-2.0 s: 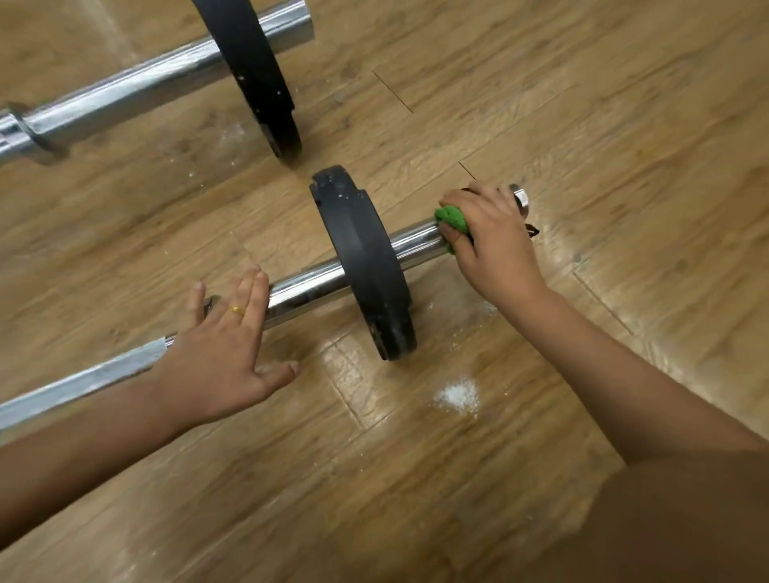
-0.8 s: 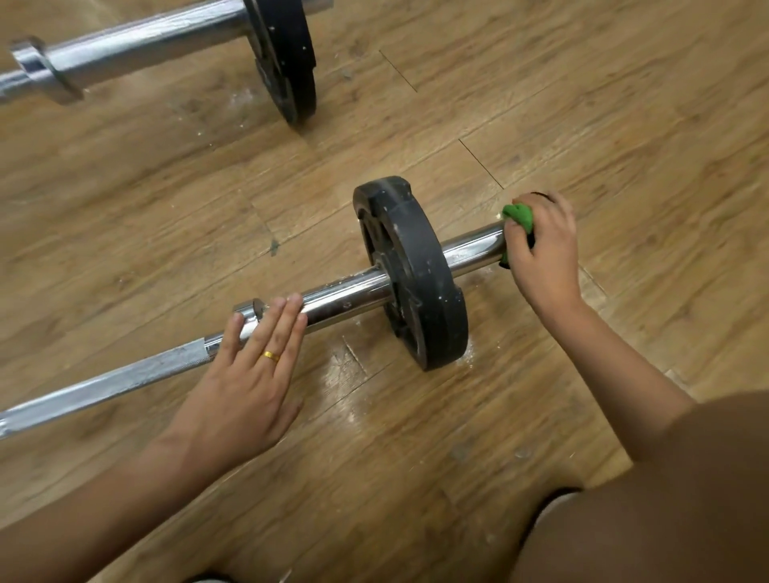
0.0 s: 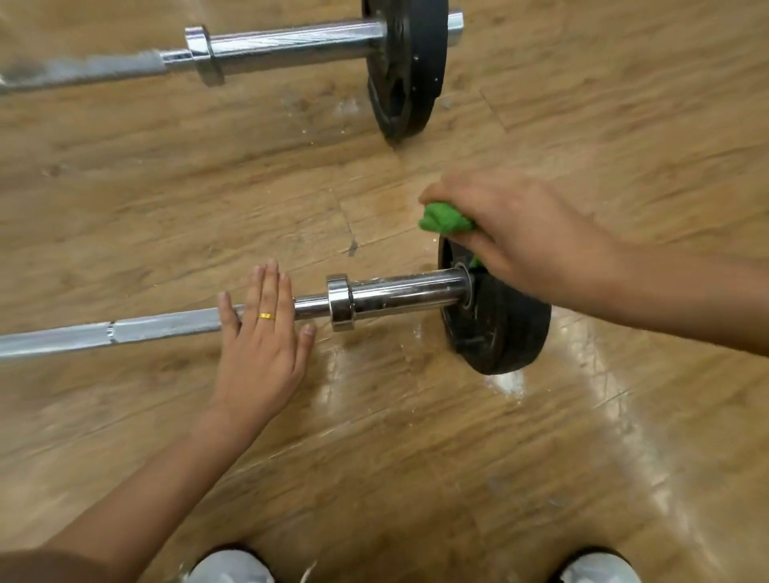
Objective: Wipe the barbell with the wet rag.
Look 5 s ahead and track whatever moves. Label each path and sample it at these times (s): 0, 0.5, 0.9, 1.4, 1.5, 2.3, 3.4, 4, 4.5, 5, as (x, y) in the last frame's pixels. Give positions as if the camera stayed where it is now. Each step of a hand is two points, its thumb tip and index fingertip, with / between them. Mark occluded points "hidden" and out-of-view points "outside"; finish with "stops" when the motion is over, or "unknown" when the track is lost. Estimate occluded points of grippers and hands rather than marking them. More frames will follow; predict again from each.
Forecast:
green rag with black trim: (445, 219) (396, 239) (404, 235) (404, 229) (392, 230) (394, 192) (386, 195) (386, 217) (407, 234) (369, 266)
chrome barbell with small black plates: (341, 302) (339, 278) (337, 263) (335, 250) (337, 248) (330, 212) (332, 211) (335, 239) (337, 252) (338, 276)
left hand: (306, 320)/(277, 275) (301, 285)/(276, 247) (298, 267)/(276, 230) (296, 251)/(276, 218) (298, 248)/(277, 214) (296, 205)/(277, 179) (295, 209)/(280, 181) (299, 242)/(281, 208) (301, 259)/(284, 222) (301, 297)/(286, 250)
right hand: (446, 232)/(426, 200) (398, 245)/(404, 249) (400, 241)/(408, 228) (404, 233)/(408, 217) (395, 235)/(400, 215) (397, 198)/(400, 180) (385, 203)/(389, 176) (378, 215)/(388, 209) (401, 238)/(409, 217) (370, 271)/(374, 249)

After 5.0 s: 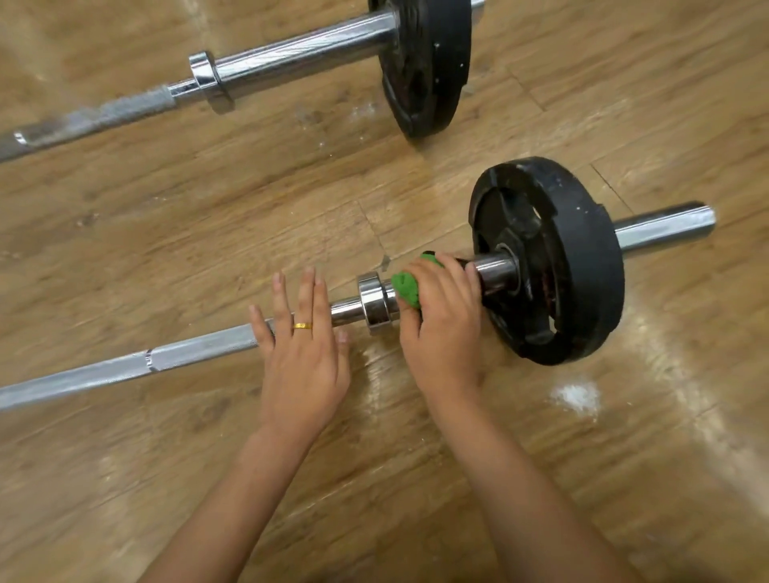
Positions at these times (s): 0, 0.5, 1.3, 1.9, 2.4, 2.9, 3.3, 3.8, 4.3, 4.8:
green rag with black trim: (406, 287) (460, 288) (414, 358) (418, 354) (405, 344) (394, 315) (411, 276) (359, 240) (351, 261) (345, 249)
chrome barbell with small black plates: (373, 301) (378, 315) (385, 362) (386, 365) (380, 349) (372, 320) (373, 293) (344, 277) (327, 274) (327, 276)
left hand: (335, 329)/(314, 280) (342, 350)/(319, 299) (358, 401)/(323, 347) (360, 403)/(324, 349) (359, 388)/(320, 331) (353, 361)/(316, 302) (354, 344)/(311, 282) (347, 323)/(310, 255) (310, 317)/(281, 256) (303, 321)/(285, 261)
right hand: (408, 293)/(410, 267) (458, 291)/(462, 269) (414, 360)/(417, 334) (412, 354)/(419, 329) (403, 342)/(405, 314) (388, 317)/(391, 286) (408, 282)/(417, 251) (354, 243)/(356, 234) (348, 269)/(352, 237) (348, 255)/(352, 229)

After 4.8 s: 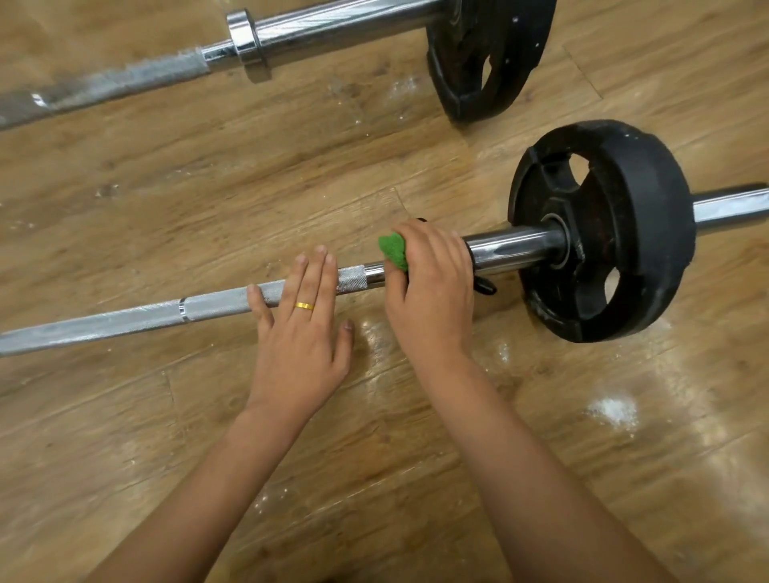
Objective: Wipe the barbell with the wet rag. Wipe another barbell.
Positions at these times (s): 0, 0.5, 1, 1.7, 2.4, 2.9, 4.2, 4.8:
green rag with black trim: (394, 249) (375, 244) (436, 259) (438, 263) (439, 240) (402, 263) (419, 243) (414, 227)
chrome barbell with small black plates: (370, 275) (352, 277) (380, 282) (381, 285) (375, 285) (334, 285) (307, 284) (280, 267)
left hand: (342, 321)/(328, 256) (336, 344)/(315, 259) (337, 365)/(316, 270) (304, 375)/(321, 276) (344, 372)/(316, 271) (242, 376)/(277, 277) (157, 337)/(223, 309) (157, 315)/(221, 294)
right hand: (398, 256)/(403, 228) (383, 257)/(389, 231) (440, 266)/(437, 245) (446, 267)/(444, 235) (453, 247)/(451, 224) (399, 286)/(407, 248) (407, 255)/(418, 237) (404, 237)/(412, 230)

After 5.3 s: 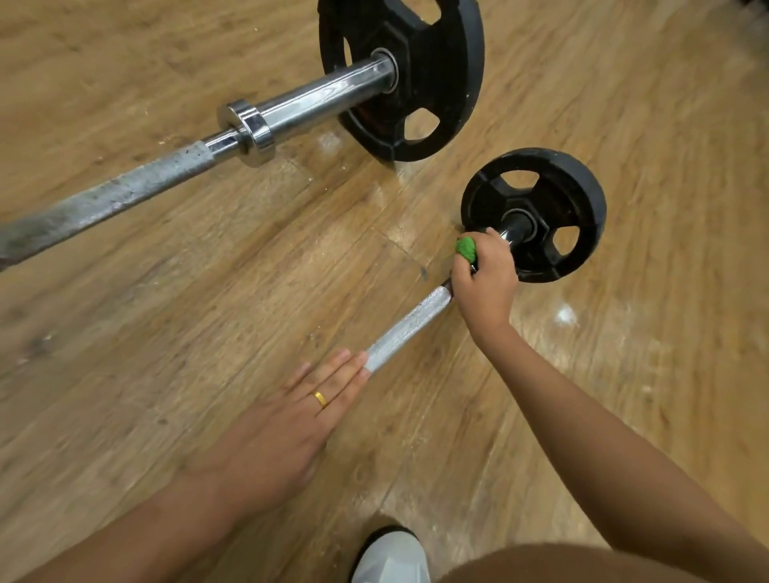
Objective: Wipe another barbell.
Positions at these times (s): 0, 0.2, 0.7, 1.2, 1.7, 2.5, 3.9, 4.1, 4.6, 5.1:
green rag with black trim: (466, 249) (467, 252) (434, 292) (441, 301) (440, 311) (438, 305) (465, 352) (480, 344) (490, 374) (503, 381)
chrome barbell with small black plates: (421, 316) (421, 319) (406, 332) (407, 348) (409, 358) (412, 360) (442, 401) (457, 405) (485, 459) (490, 465)
left hand: (307, 425)/(359, 367) (308, 425)/(362, 367) (307, 426)/(364, 367) (314, 427)/(361, 375) (331, 453)/(375, 375) (341, 442)/(372, 378) (402, 510)/(407, 429) (412, 516)/(414, 439) outside/(444, 473) (459, 575)/(455, 492)
right hand: (465, 257)/(458, 260) (467, 259)/(460, 254) (434, 305)/(425, 282) (436, 308)/(430, 304) (450, 324)/(432, 315) (433, 315)/(431, 319) (466, 362)/(459, 366) (479, 352)/(472, 356) (490, 380)/(483, 382) (502, 387)/(493, 381)

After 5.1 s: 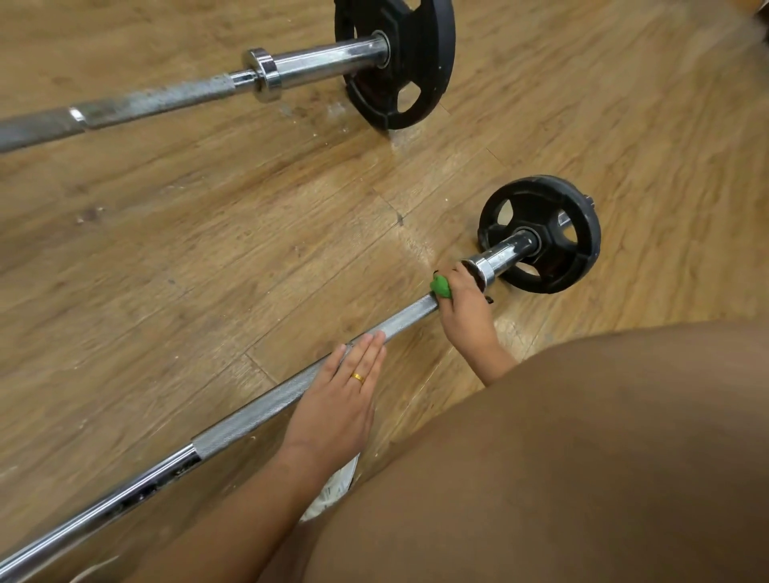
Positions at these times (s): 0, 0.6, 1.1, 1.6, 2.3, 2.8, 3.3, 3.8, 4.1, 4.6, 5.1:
green rag with black trim: (441, 286) (433, 283) (415, 247) (389, 225) (383, 207) (384, 206) (383, 221) (391, 220) (402, 226) (409, 245) (410, 240)
chrome barbell with small black plates: (406, 317) (401, 311) (376, 276) (351, 251) (340, 233) (342, 234) (337, 241) (338, 249) (349, 259) (358, 277) (358, 274)
left hand: (366, 379)/(381, 345) (365, 382)/(369, 331) (331, 342)/(343, 288) (303, 320)/(310, 262) (253, 311)/(295, 251) (230, 340)/(225, 277) (192, 368)/(177, 300) (198, 382)/(185, 308) (203, 400)/(193, 325) (205, 429)/(205, 348) (187, 422)/(198, 351)
right hand: (439, 291)/(433, 286) (436, 290)/(425, 279) (416, 255)/(408, 253) (388, 235)/(382, 234) (383, 214)/(377, 210) (386, 214)/(378, 212) (391, 233)/(375, 220) (393, 229)/(382, 229) (400, 233)/(395, 232) (417, 254)/(403, 249) (414, 250)/(405, 250)

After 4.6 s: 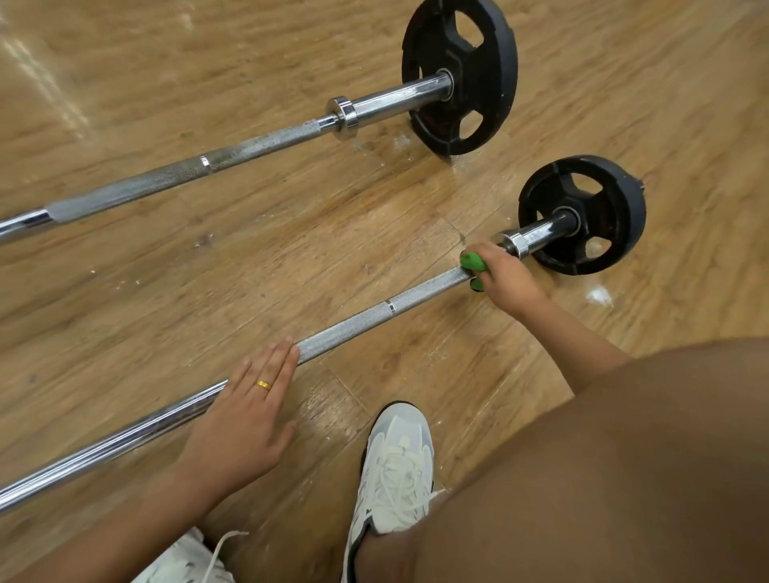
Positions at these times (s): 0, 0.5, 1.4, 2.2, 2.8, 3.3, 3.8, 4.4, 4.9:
green rag with black trim: (472, 262) (473, 257) (434, 240) (431, 249) (460, 271) (453, 291) (473, 300) (451, 320) (470, 307)
chrome barbell with small black plates: (425, 291) (425, 288) (397, 261) (400, 271) (419, 294) (424, 314) (436, 331) (431, 344) (438, 338)
left hand: (291, 422)/(292, 351) (276, 415)/(286, 354) (269, 381)/(271, 308) (277, 397)/(277, 318) (292, 432)/(292, 352) (310, 450)/(303, 371) (312, 482)/(299, 397) (309, 494)/(309, 409) (303, 487)/(305, 408)
right hand: (480, 270)/(467, 265) (478, 266)/(468, 267) (440, 245)/(430, 244) (431, 258)/(425, 261) (463, 278)/(451, 273) (457, 301)/(448, 300) (476, 307)/(468, 307) (454, 332)/(445, 333) (473, 317)/(462, 320)

